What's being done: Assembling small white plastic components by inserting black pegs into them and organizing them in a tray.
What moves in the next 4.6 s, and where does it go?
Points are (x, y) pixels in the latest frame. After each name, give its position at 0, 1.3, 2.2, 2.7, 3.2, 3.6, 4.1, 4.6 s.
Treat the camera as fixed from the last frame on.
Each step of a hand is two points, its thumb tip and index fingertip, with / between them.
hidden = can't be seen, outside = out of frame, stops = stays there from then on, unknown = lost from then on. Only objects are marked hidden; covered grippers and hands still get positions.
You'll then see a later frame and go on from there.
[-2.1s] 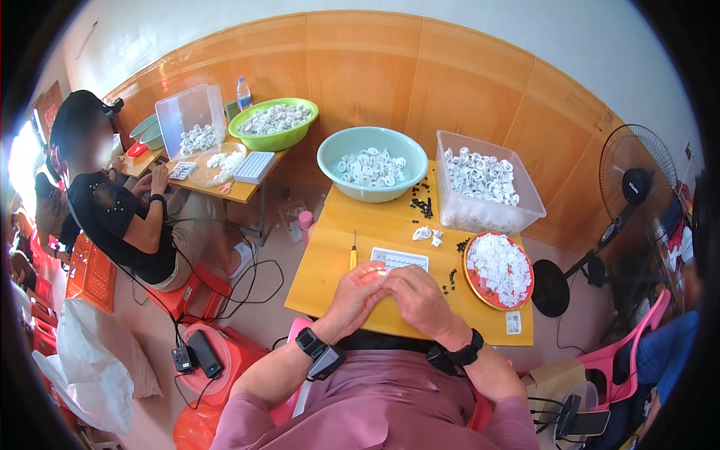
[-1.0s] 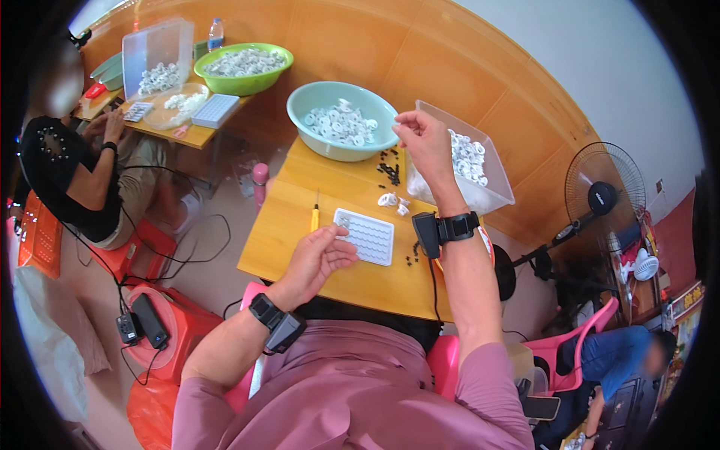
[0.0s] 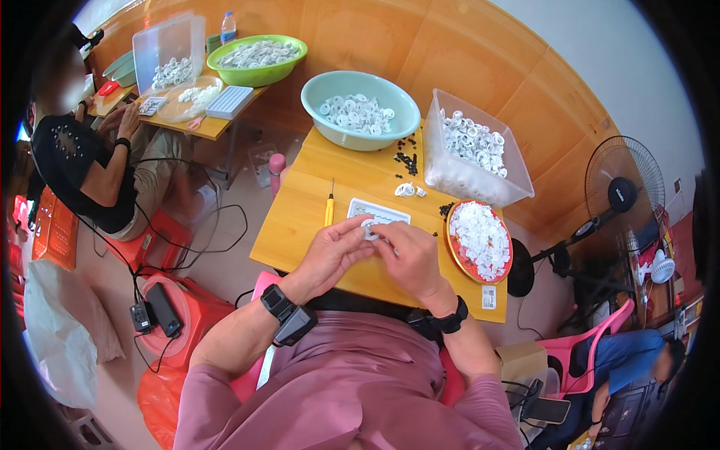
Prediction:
white round plastic housing: (370, 229) (330, 201) (356, 221) (368, 232) (368, 235) (367, 234) (366, 233) (342, 209)
left hand: (359, 226)/(372, 218) (318, 200)/(326, 189) (343, 215)/(357, 210) (359, 229)/(370, 223) (361, 231)/(370, 226) (360, 231)/(369, 225) (358, 228)/(369, 223) (327, 204)/(337, 198)
right hand: (381, 240)/(380, 230) (351, 265)/(354, 225) (381, 232)/(380, 229) (381, 237)/(382, 234) (379, 237)/(381, 237) (378, 238)/(380, 238) (379, 236)/(380, 234) (383, 236)/(373, 229)

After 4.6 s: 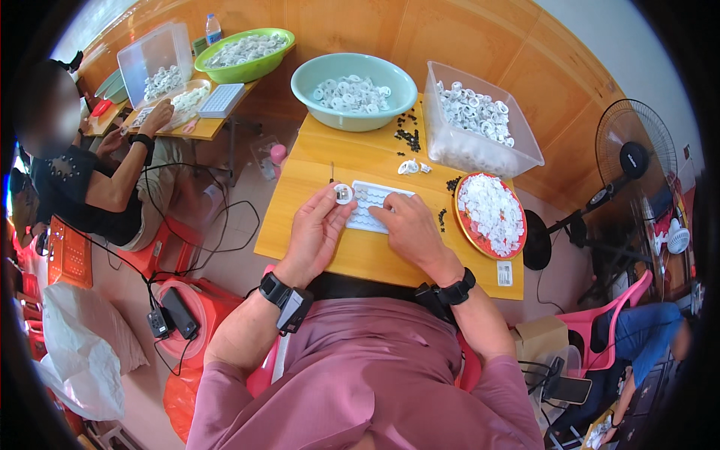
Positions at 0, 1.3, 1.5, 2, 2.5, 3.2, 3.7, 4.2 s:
white round plastic housing: (343, 193) (371, 213) (371, 213) (364, 216) (360, 223) (363, 214) (366, 216) (370, 218)
left hand: (327, 190)/(338, 183) (358, 208)/(372, 202) (359, 210)/(372, 202) (356, 213)/(370, 207) (363, 222)/(368, 215) (351, 208)/(364, 205) (352, 209)/(366, 206) (356, 212)/(369, 210)
right hand: (389, 218)/(378, 211) (382, 216)/(383, 213) (383, 218)/(384, 215) (378, 215)/(381, 212) (443, 201)/(440, 199) (480, 215)/(481, 212) (474, 214)/(475, 208) (470, 202)/(474, 200)

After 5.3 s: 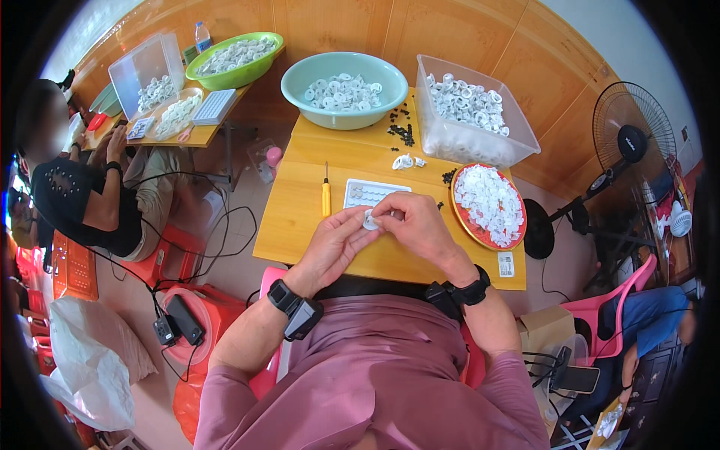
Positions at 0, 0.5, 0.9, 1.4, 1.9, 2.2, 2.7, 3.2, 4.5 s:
white round plastic housing: (370, 219) (370, 220) (366, 223) (373, 218) (373, 222) (372, 221) (369, 214) (367, 211) (310, 180)
yellow-handled screwdriver: (326, 195) (326, 195) (326, 195) (326, 195) (326, 195) (326, 195) (326, 195) (326, 195) (340, 218)
small white plastic cap: (370, 217) (370, 218) (366, 221) (373, 217) (373, 220) (373, 219) (370, 214) (367, 211) (310, 180)
left hand: (359, 213)/(374, 210) (368, 220)/(373, 210) (365, 221)/(366, 213) (360, 213)/(371, 209) (363, 216)/(373, 209) (362, 219)/(370, 206) (360, 216)/(360, 200) (354, 210)/(360, 197) (295, 181)/(305, 168)
right hand: (383, 218)/(379, 211) (380, 217)/(378, 212) (376, 220)/(375, 214) (383, 219)/(382, 208) (377, 227)/(375, 213) (378, 226)/(375, 213) (376, 223)/(375, 208) (379, 220)/(380, 204) (350, 224)/(345, 206)

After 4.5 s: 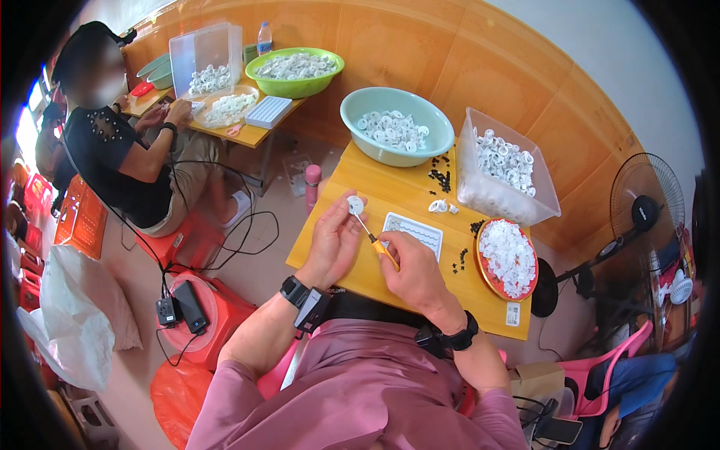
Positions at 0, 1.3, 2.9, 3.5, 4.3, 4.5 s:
white round plastic housing: (354, 205) (357, 210) (338, 203) (342, 205) (368, 219) (368, 217)
yellow-handled screwdriver: (378, 245) (372, 232) (402, 213) (374, 205) (393, 218) (393, 218)
small white plastic cap: (354, 205) (357, 210) (338, 203) (342, 205) hidden hidden
left hand: (341, 202)/(351, 192) (346, 205)/(358, 192) (329, 199)/(340, 191) (328, 199)/(337, 193) (365, 217)/(372, 208) (367, 218)/(373, 209)
right hand: (387, 252)/(385, 235) (374, 251)/(369, 223) (395, 228)/(393, 200) (371, 220)/(371, 218) (376, 231)/(379, 228) (377, 234)/(378, 229)

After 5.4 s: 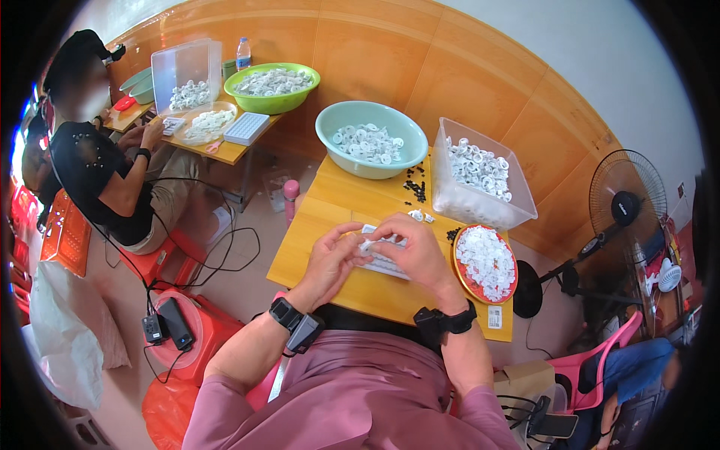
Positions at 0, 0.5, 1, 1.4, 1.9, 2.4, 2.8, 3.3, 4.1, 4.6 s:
white round plastic housing: (414, 215) (414, 215) (412, 223) (411, 230) (393, 236) (400, 246) (400, 246) (354, 204) (373, 215) (391, 232)
left hand: (351, 234)/(361, 226) (330, 215)/(342, 220) (343, 185)/(358, 189) (389, 231)/(400, 231) (379, 228)/(392, 225) (387, 235)/(398, 238) (387, 236)/(394, 236) (343, 201)/(348, 192) (361, 213)/(371, 201) (380, 229)/(392, 219)
right hand: (381, 246)/(377, 237) (427, 180)/(421, 173) (409, 220)/(405, 217) (411, 227)/(410, 218) (403, 234)/(400, 227) (404, 239)/(400, 232) (404, 239)/(401, 234) (385, 253)/(379, 238) (390, 249)/(388, 247) (402, 234)/(402, 231)

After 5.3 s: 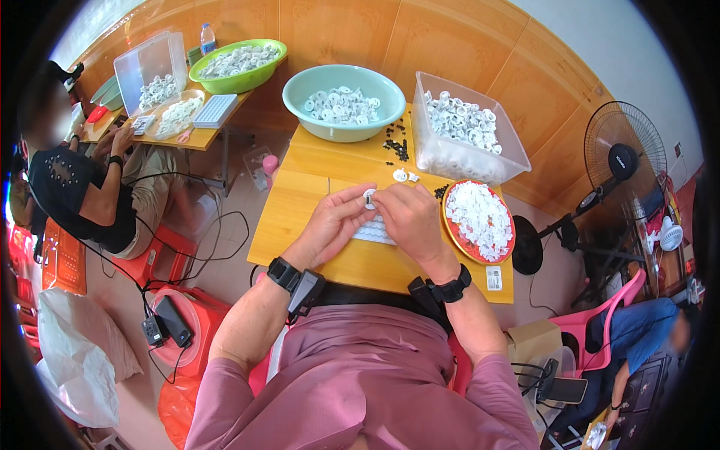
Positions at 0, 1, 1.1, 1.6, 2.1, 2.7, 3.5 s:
white round plastic housing: (370, 199) (351, 183) (353, 183) (370, 197) (371, 199) (361, 201) (364, 201)
left hand: (362, 199)/(375, 187) (338, 182)/(348, 171) (341, 182)/(350, 171) (360, 193)/(372, 185) (364, 198)/(375, 191) (356, 199)/(367, 192) (356, 199)/(368, 194)
right hand: (383, 203)/(381, 200) (372, 216)/(368, 217) (374, 213)/(371, 215) (383, 198)/(382, 193) (383, 201)/(381, 199) (373, 205)/(376, 203) (373, 200)/(378, 201)

